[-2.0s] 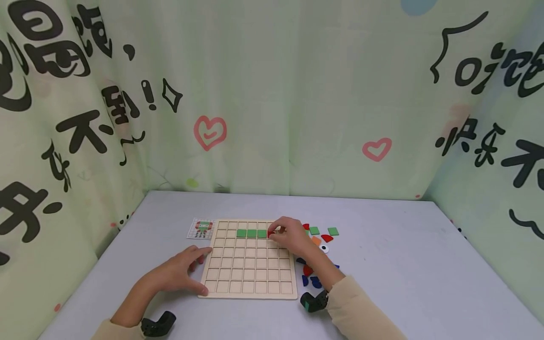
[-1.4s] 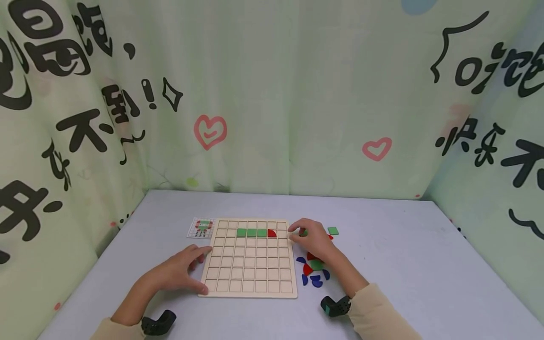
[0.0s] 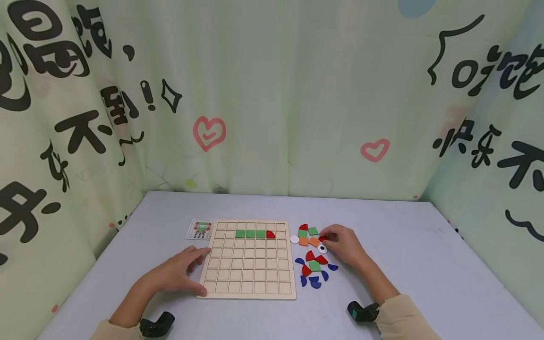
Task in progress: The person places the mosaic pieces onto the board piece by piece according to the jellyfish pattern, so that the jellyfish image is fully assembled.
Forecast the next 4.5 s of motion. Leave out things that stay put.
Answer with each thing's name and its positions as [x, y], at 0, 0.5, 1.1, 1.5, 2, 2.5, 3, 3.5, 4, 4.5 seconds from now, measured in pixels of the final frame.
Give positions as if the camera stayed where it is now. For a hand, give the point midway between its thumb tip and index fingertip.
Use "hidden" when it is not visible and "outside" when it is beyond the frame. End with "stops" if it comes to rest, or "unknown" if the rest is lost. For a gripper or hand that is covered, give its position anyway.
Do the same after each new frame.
red quarter-circle tile: [324, 238] [324, 239] [323, 239] [317, 237] [302, 235] [287, 235] [277, 235] [271, 235] [264, 235] [256, 234]
right hand: [328, 237] [331, 237] [330, 237] [324, 234] [309, 233] [295, 233] [286, 234] [280, 234] [274, 233] [267, 233]

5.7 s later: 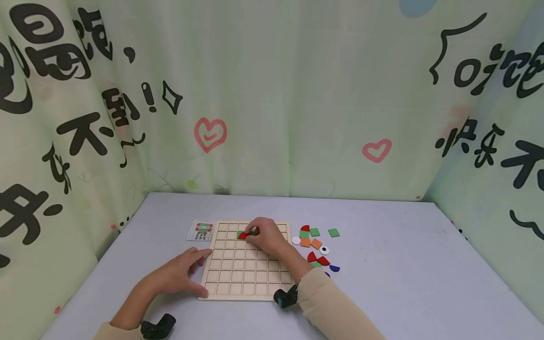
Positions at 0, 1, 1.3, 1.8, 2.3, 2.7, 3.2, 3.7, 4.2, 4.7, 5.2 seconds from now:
red quarter-circle tile: [242, 235] [232, 235] stops
orange square tile: [305, 243] [305, 243] [305, 243] [305, 243] [305, 243] [305, 243] [305, 243] [305, 243] [305, 243] [294, 241] [276, 243]
right hand: [254, 234] [243, 234] [242, 235] [248, 235] [266, 234] [283, 235] [300, 236] [314, 242] [311, 242] [300, 240] [284, 242]

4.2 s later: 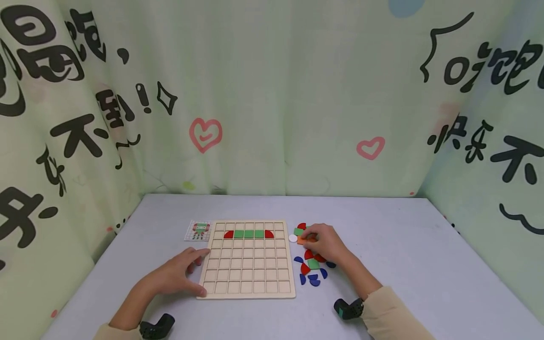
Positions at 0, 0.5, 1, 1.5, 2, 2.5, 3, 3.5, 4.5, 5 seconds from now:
orange square tile: [302, 241] [290, 239] [273, 241] stops
right hand: [308, 240] [297, 238] [281, 240] [281, 242] [282, 241] [298, 239] [297, 240] [300, 235] [299, 241] [300, 242]

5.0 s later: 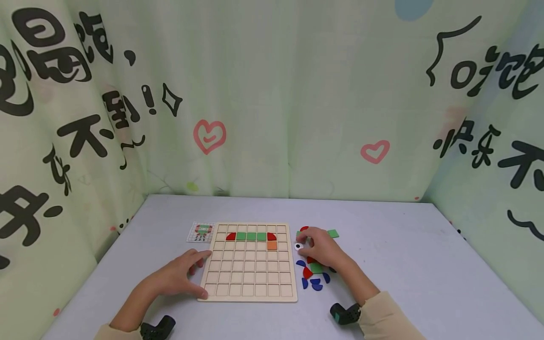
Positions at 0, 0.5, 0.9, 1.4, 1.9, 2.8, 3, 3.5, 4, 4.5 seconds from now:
round white eye tile: [298, 246] [297, 246] [293, 245] [282, 246] [273, 244] [261, 245] stops
right hand: [303, 245] [301, 246] [299, 244] [288, 244] [282, 244] [269, 243] [272, 243] [291, 244] [312, 245] [330, 248]

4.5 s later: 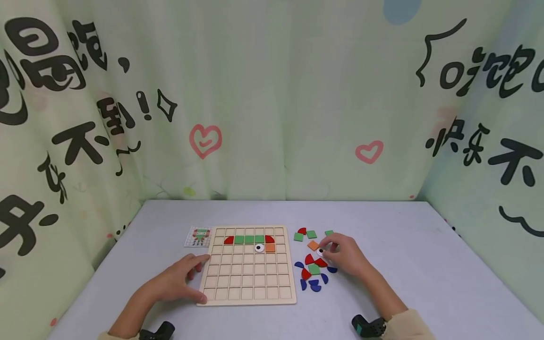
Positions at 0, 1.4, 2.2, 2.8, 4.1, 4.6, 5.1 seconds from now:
round white eye tile: [321, 250] [316, 252] [308, 250] [289, 249] [272, 248] [270, 248] [262, 248]
right hand: [327, 248] [321, 250] [313, 249] [294, 248] [280, 247] [276, 247] [268, 246]

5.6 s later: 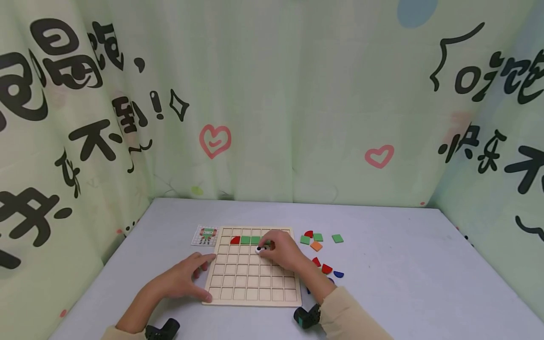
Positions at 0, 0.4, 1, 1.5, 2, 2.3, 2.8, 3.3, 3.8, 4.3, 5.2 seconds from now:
round white eye tile: [259, 249] [252, 250] [246, 249] stops
right hand: [266, 248] [258, 248] [253, 249] [251, 248] [252, 249] [259, 248] [274, 246] [288, 245] [304, 241] [314, 237] [322, 245]

